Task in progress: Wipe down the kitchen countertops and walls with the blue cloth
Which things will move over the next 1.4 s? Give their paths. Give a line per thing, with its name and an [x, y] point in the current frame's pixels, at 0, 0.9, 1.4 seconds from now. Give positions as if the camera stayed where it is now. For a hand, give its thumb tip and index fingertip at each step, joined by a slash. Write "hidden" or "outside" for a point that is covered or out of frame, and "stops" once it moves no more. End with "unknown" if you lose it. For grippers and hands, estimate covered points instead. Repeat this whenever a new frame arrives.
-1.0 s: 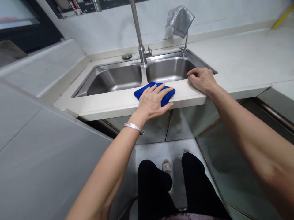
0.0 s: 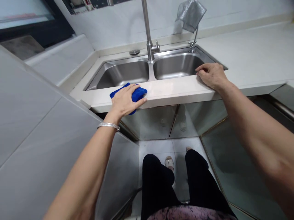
blue cloth: [130, 95] [111, 127] [94, 128]
left hand: [147, 99]/[140, 86] [101, 131]/[111, 120] [100, 134]/[103, 120]

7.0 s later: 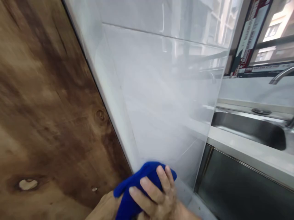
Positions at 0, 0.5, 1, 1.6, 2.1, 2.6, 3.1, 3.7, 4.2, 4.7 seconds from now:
blue cloth: [140, 186] [161, 87] [144, 184] [150, 199] [149, 205] [149, 208] [144, 203] [147, 203] [153, 204] [154, 202]
right hand: [140, 210]/[130, 189] [156, 110]/[163, 65] [146, 205]/[137, 181] [149, 217]/[140, 202] [149, 218]/[142, 205] outside/[143, 206] [146, 215]/[141, 201] outside/[143, 204] outside/[144, 209] outside/[143, 211]

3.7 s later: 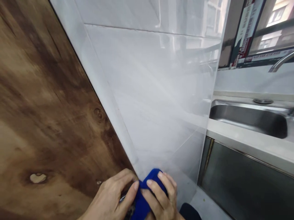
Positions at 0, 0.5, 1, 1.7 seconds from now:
blue cloth: [147, 193] [153, 194] stops
left hand: [138, 183]/[138, 192] [145, 181]/[134, 199] [144, 181]/[129, 201] [146, 179]/[132, 202]
right hand: [152, 208]/[143, 193] [154, 210]/[145, 199] [150, 212]/[144, 200] [151, 214]/[145, 202]

